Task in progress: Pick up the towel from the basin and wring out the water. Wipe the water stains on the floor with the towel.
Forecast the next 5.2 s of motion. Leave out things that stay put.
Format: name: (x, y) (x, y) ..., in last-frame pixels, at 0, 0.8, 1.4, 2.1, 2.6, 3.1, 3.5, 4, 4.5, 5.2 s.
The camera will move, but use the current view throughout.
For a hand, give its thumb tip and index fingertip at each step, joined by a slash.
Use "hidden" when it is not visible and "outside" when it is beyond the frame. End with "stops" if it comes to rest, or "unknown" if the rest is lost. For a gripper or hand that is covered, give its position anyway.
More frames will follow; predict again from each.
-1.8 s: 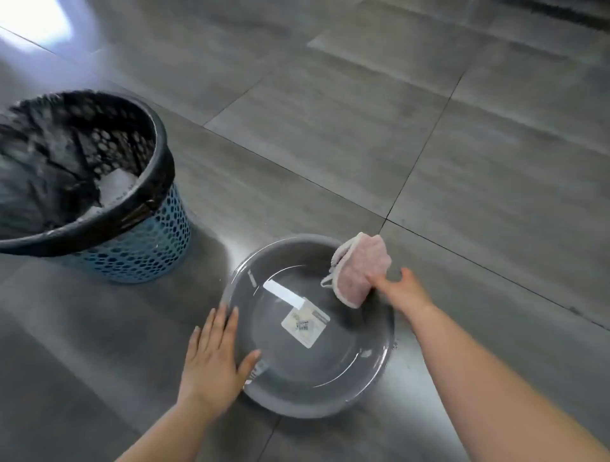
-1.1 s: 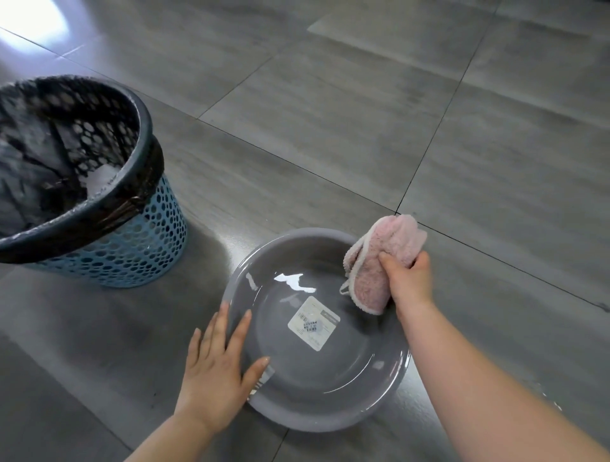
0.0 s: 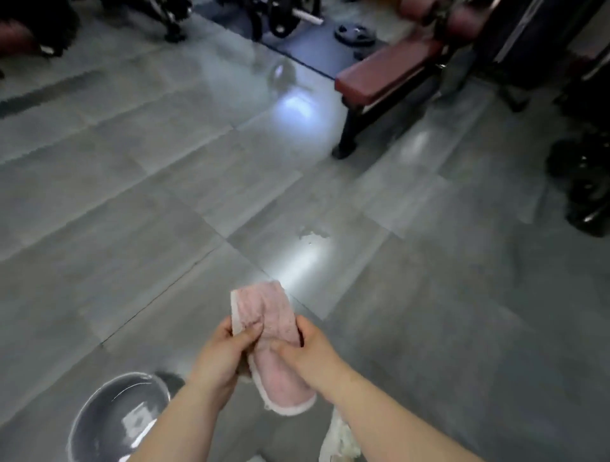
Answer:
pink towel: (272, 343) outside outside outside (498, 297) (486, 318) (446, 283) (440, 291) (436, 308) (430, 306)
left hand: (260, 328)/(263, 328) outside outside outside (521, 336)/(509, 335) (502, 356)/(493, 373) (499, 356)/(492, 381) (501, 357)/(487, 379) (485, 364)/(476, 377) (497, 359)/(476, 381)
right hand: (270, 338)/(271, 322) outside outside outside/(606, 211) (516, 301)/(501, 296) (502, 323)/(490, 324) (450, 292)/(439, 283) (446, 296)/(434, 294) (448, 310)/(430, 309) (437, 312)/(425, 309)

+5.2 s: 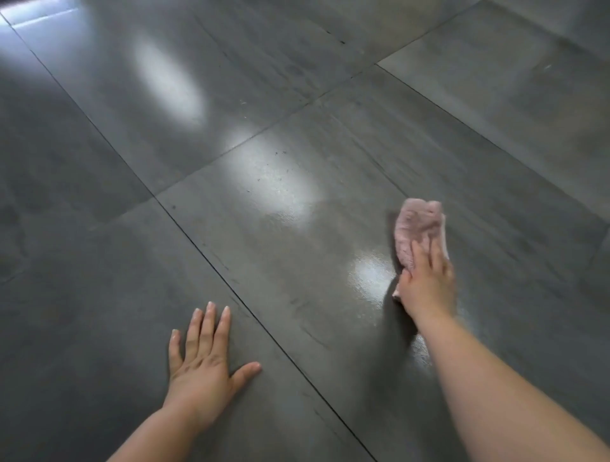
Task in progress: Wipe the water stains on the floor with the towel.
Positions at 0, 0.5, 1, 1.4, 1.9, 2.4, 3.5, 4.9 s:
pink towel: (420, 244) (461, 390) (373, 393) (352, 392) (508, 356) hidden outside (376, 34)
left hand: (260, 359)/(222, 297) (260, 375)/(226, 299) (198, 436)/(176, 357) (195, 435)/(177, 355) (152, 414)/(170, 365) unknown
right hand: (402, 265)/(409, 234) (458, 444)/(444, 374) outside/(382, 408) outside/(355, 418) (534, 370)/(496, 333) unknown

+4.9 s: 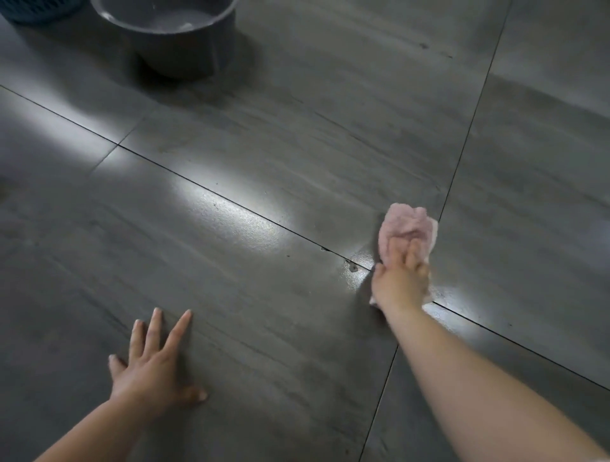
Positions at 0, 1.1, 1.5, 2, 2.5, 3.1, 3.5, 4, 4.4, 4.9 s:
pink towel: (406, 246) (423, 256) (327, 336) (549, 337) (416, 297) (440, 361) (418, 378) (561, 360) (407, 291) (264, 210)
left hand: (214, 387)/(184, 302) (218, 382)/(186, 303) (275, 365)/(244, 294) (275, 364)/(262, 298) (226, 377)/(208, 313) (240, 368)/(218, 314) (270, 364)/(259, 311) (278, 368)/(257, 319) (228, 306)/(200, 275) (208, 306)/(187, 262)
right hand: (381, 261)/(392, 233) (424, 290)/(407, 267) (330, 387)/(315, 359) (518, 344)/(534, 327) (418, 333)/(410, 302) (443, 410)/(435, 366) (382, 427)/(397, 368) (516, 356)/(534, 333) (416, 325)/(401, 291) (261, 235)/(243, 206)

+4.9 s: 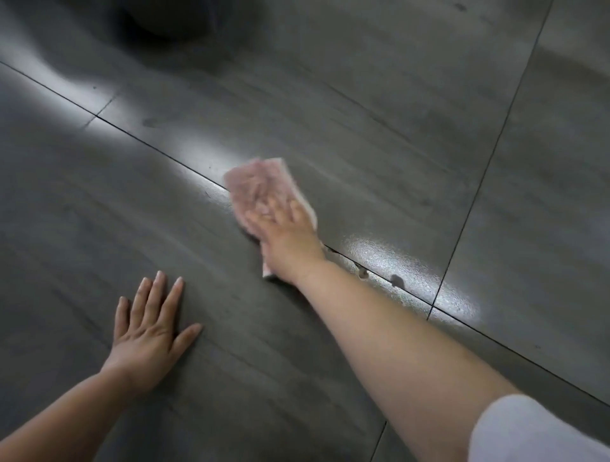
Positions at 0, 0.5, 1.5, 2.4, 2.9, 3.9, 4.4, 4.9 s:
pink towel: (269, 205) (318, 183) (494, 378) hidden hidden outside outside outside
left hand: (196, 323)/(177, 262) (206, 312)/(195, 293) (282, 350)/(256, 326) unknown
right hand: (264, 234)/(245, 199) (303, 211)/(304, 168) (479, 423)/(469, 369) unknown

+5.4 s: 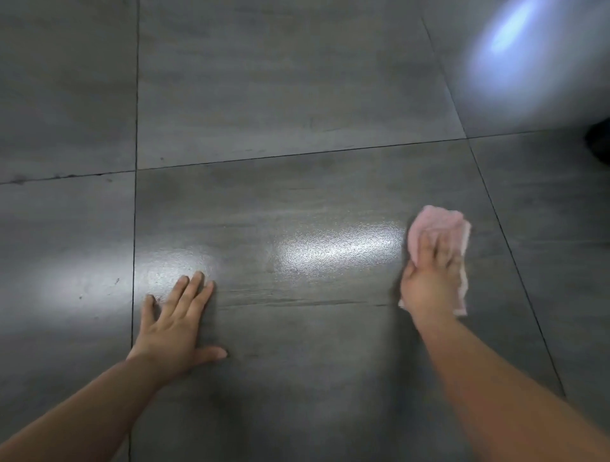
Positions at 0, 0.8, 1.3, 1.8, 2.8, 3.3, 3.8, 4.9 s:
pink towel: (437, 251) (325, 364) (465, 337) (405, 267) (290, 190) (240, 275) (476, 302) (212, 282)
left hand: (235, 342)/(206, 269) outside/(194, 382) outside/(192, 381) (167, 373)/(115, 305) (159, 400)/(109, 327) (165, 391)/(105, 316) (204, 374)/(165, 299) outside
right hand: (419, 256)/(433, 225) (316, 404)/(304, 358) (427, 347)/(451, 319) (392, 287)/(400, 256) (295, 216)/(272, 172) (239, 313)/(227, 282) (438, 323)/(469, 305) (203, 280)/(201, 265)

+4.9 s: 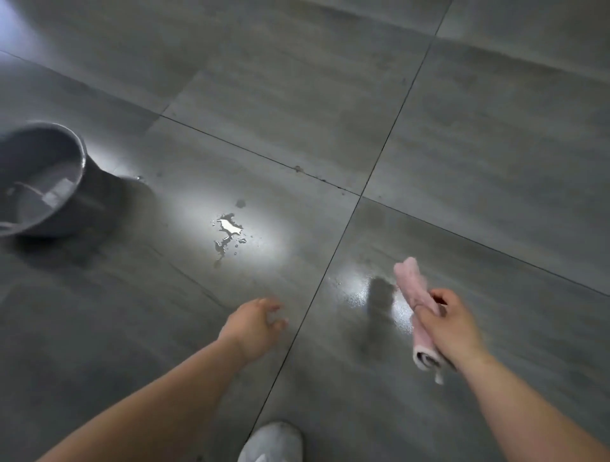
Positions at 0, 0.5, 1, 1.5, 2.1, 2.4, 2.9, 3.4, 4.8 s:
pink towel: (419, 310) hidden (176, 188) (210, 248) (238, 192) (223, 187) (135, 178) (168, 202) (239, 212)
right hand: (413, 305)/(419, 296) (581, 179)/(588, 174) (165, 194)/(187, 184) (212, 270)/(202, 254) (225, 208)/(232, 195) (220, 206)/(219, 193) (144, 192)/(124, 180) (171, 222)/(163, 206) (239, 234)/(237, 218)

